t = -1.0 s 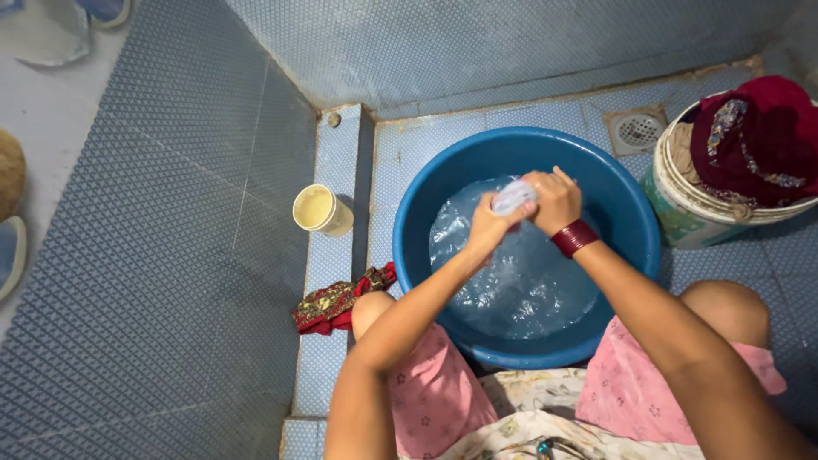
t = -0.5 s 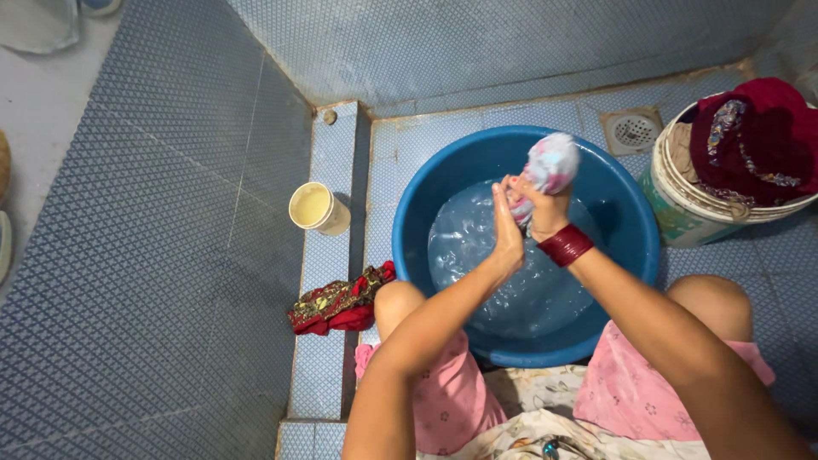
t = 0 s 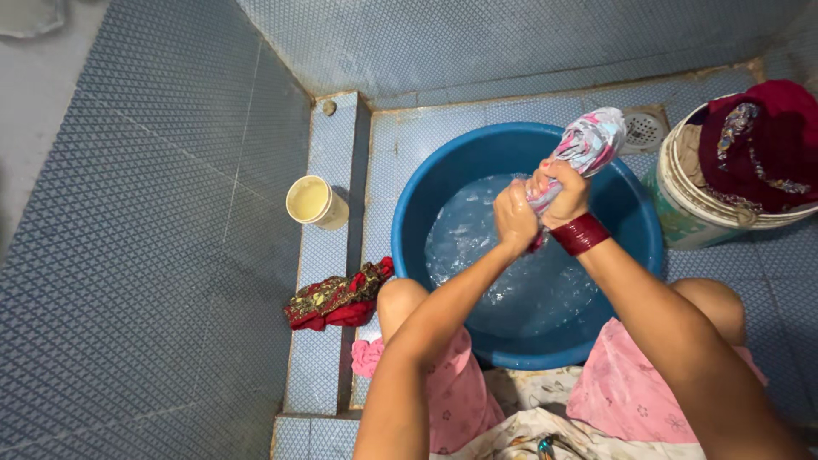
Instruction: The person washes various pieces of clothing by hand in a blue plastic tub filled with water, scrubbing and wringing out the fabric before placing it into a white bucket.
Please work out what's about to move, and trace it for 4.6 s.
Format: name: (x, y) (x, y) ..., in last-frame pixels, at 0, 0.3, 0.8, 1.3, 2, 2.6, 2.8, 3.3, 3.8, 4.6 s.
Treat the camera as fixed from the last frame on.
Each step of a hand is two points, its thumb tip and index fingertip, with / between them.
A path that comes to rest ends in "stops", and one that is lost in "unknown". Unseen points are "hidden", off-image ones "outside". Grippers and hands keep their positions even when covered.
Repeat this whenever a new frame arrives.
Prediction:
light blue and pink patterned cloth: (575, 158) (576, 169) (607, 157) (561, 156) (644, 147) (715, 129) (720, 122) (718, 119) (754, 146) hidden
left hand: (515, 185)/(528, 193) (510, 183)/(532, 191) (500, 173)/(543, 183) (487, 169)/(501, 177) (533, 209)/(521, 190) (528, 233)/(522, 209) (529, 236)/(524, 212) (528, 240)/(526, 212) (541, 230)/(536, 192) (388, 233)/(373, 221)
right hand: (549, 168)/(549, 174) (559, 164)/(554, 173) (600, 144)/(594, 159) (543, 153)/(541, 163) (618, 140)/(634, 131) (690, 152)/(763, 122) (703, 140)/(772, 120) (688, 140)/(730, 107) (550, 219)/(540, 185) (526, 229)/(513, 204)

